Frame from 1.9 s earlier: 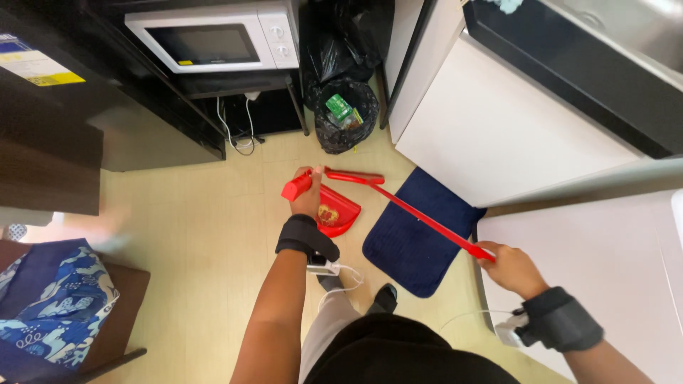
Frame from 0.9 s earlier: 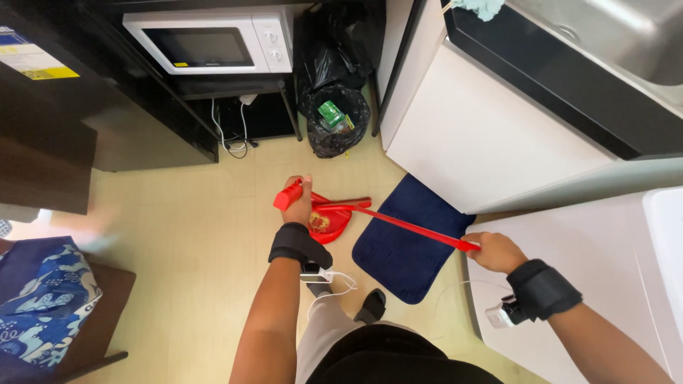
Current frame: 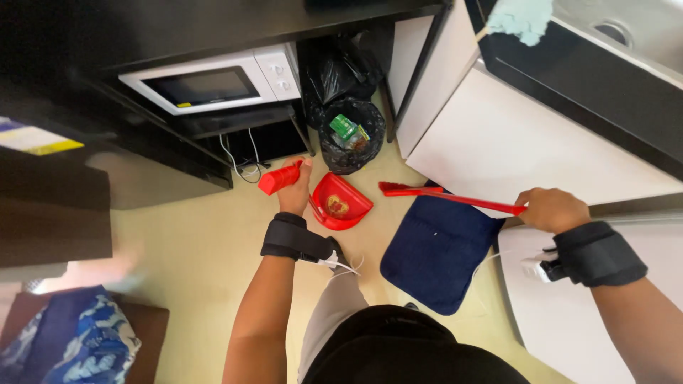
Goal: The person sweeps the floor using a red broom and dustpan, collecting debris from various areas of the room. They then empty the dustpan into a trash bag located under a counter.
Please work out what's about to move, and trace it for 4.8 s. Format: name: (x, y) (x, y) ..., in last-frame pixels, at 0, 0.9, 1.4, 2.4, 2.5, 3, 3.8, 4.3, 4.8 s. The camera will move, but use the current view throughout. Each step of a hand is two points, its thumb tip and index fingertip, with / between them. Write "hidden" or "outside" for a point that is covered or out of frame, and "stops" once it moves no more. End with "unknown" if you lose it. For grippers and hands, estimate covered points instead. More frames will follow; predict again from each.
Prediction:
red broom: (448, 197) (406, 168) (418, 178) (480, 188) (483, 190) (471, 170) (458, 144) (478, 189) (465, 188)
red long-handled dustpan: (333, 204) (288, 164) (317, 157) (375, 169) (373, 169) (340, 165) (326, 153) (343, 166) (371, 145)
left hand: (308, 161)/(306, 163) (281, 131)/(281, 132) (307, 134)/(307, 138) (355, 142)/(352, 143) (352, 140)/(348, 142) (314, 139)/(311, 141) (292, 151)/(265, 143) (313, 151)/(308, 150) (327, 77)/(325, 78)
right hand: (521, 216)/(517, 207) (459, 182)/(467, 175) (480, 231)/(477, 220) (579, 219)/(564, 203) (585, 221)/(571, 203) (565, 198)/(558, 185) (537, 164)/(531, 154) (562, 229)/(556, 219) (523, 257)/(523, 243)

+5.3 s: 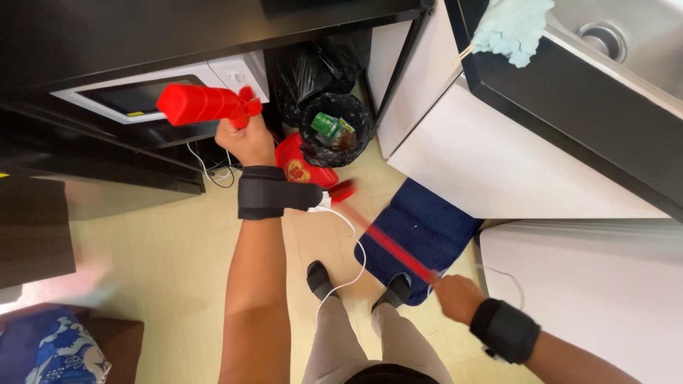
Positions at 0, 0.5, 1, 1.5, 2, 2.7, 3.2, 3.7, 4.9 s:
red broom: (384, 240) (368, 268) (354, 257) outside (313, 359) (467, 275) (493, 287) (480, 279) (299, 372)
red long-handled dustpan: (297, 165) (259, 211) (201, 370) outside outside (304, 372) (349, 171) (367, 161) outside
left hand: (252, 98)/(254, 114) (173, 199)/(179, 214) outside outside outside (273, 346)/(257, 344) (474, 286)/(484, 265) (453, 334)/(462, 314) outside
right hand: (449, 295)/(437, 271) (465, 321)/(441, 298) (435, 298)/(426, 272) outside outside outside/(599, 354) (556, 363)/(547, 326) (556, 362)/(546, 327) outside

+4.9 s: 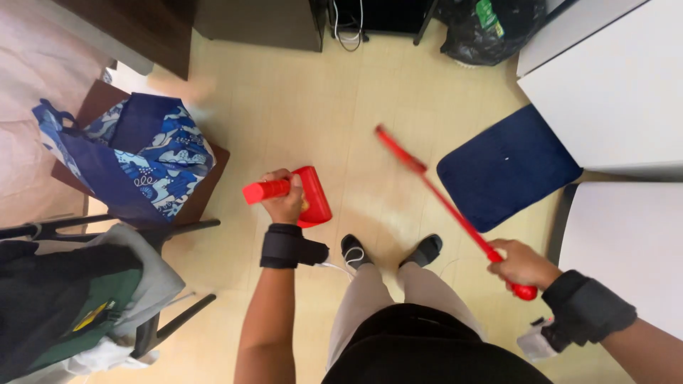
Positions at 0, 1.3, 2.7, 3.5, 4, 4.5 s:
red broom: (446, 203) (472, 116) (432, 190) (542, 129) (549, 89) (523, 123)
red long-handled dustpan: (306, 197) (396, 72) (375, 96) (467, 87) (490, 56) (488, 60)
left hand: (297, 178)/(290, 178) (370, 34)/(364, 38) (363, 65)/(360, 61) (422, 54)/(421, 53) (456, 28)/(456, 26) (470, 39)/(468, 39)
right hand: (491, 269)/(488, 245) (541, 177)/(524, 154) (468, 309)/(473, 278) (568, 234)/(557, 202) (592, 165)/(580, 150) (584, 212)/(582, 189)

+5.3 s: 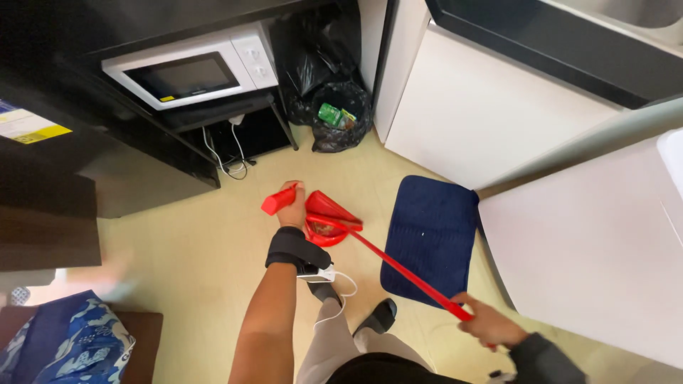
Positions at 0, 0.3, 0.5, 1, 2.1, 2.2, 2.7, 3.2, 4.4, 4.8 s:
red broom: (384, 257) (430, 249) (456, 228) (428, 240) (375, 258) (364, 269) (205, 256) (131, 240) (249, 251) (284, 239)
red long-handled dustpan: (323, 218) (325, 235) (314, 200) (345, 108) (233, 245) (196, 266) (73, 325) (81, 305) (152, 233) (186, 225)
left hand: (301, 185)/(301, 185) (275, 133)/(274, 134) (301, 100)/(301, 102) (395, 261)/(394, 248) (323, 241)/(312, 232) (260, 213)/(251, 213) (22, 324)/(22, 324) (46, 302)/(49, 302) (153, 207)/(154, 205) (189, 184)/(188, 186)
right hand: (461, 326)/(453, 302) (532, 348)/(523, 315) (564, 358)/(560, 328) (496, 327)/(493, 301) (454, 302)/(444, 296) (441, 305)/(434, 298) (276, 258)/(269, 239) (188, 248)/(190, 240) (299, 297)/(299, 275) (352, 291)/(352, 268)

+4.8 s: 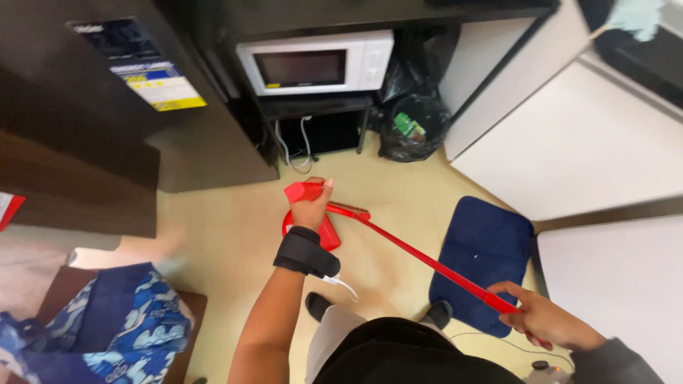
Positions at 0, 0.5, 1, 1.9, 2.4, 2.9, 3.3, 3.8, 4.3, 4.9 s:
red broom: (411, 251) (577, 220) (564, 222) (548, 269) (457, 223) (390, 186) (428, 207) (630, 380) outside outside
red long-handled dustpan: (317, 222) (582, 168) (474, 115) (535, 213) (386, 187) (350, 162) (386, 179) (548, 290) (653, 365) (621, 316)
left hand: (329, 181)/(323, 183) outside/(677, 179) (535, 294)/(535, 280) (615, 279)/(605, 269) (425, 166)/(419, 165) (396, 175)/(403, 154) (431, 216)/(434, 205) (607, 370)/(598, 336) outside (650, 345)/(636, 333)
right hand: (498, 317)/(489, 292) (681, 335)/(669, 297) (633, 300)/(620, 277) (615, 302)/(605, 306) (517, 235)/(510, 232) (402, 172)/(408, 164) (435, 207)/(443, 198) outside outside outside

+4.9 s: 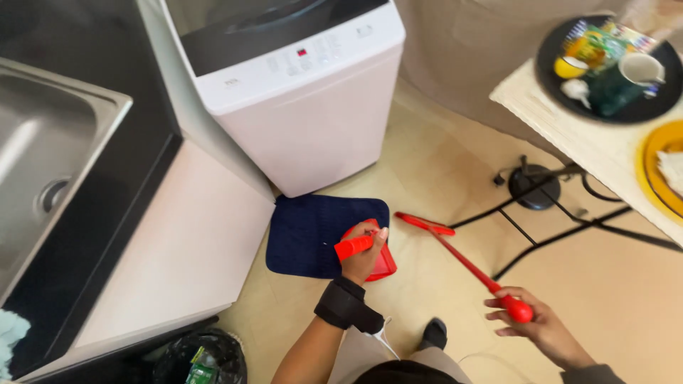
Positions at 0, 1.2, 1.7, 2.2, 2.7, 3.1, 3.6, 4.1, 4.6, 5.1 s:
red broom: (461, 258) (500, 307) (487, 223) (466, 163) (433, 103) (443, 165) (449, 267) outside outside outside
red long-handled dustpan: (368, 251) (450, 357) (407, 254) (398, 190) (392, 171) (389, 188) (381, 242) (382, 334) outside outside
left hand: (386, 231)/(377, 234) (434, 320)/(428, 319) (396, 238)/(393, 237) (390, 176)/(388, 176) (378, 179)/(379, 180) (389, 181)/(385, 180) (394, 234)/(390, 234) (418, 335)/(409, 329) outside outside
right hand: (503, 319)/(497, 295) outside/(565, 378) (523, 284)/(522, 268) (475, 219)/(477, 207) (436, 149)/(439, 139) (474, 237)/(474, 225) (475, 361)/(476, 332) outside outside outside

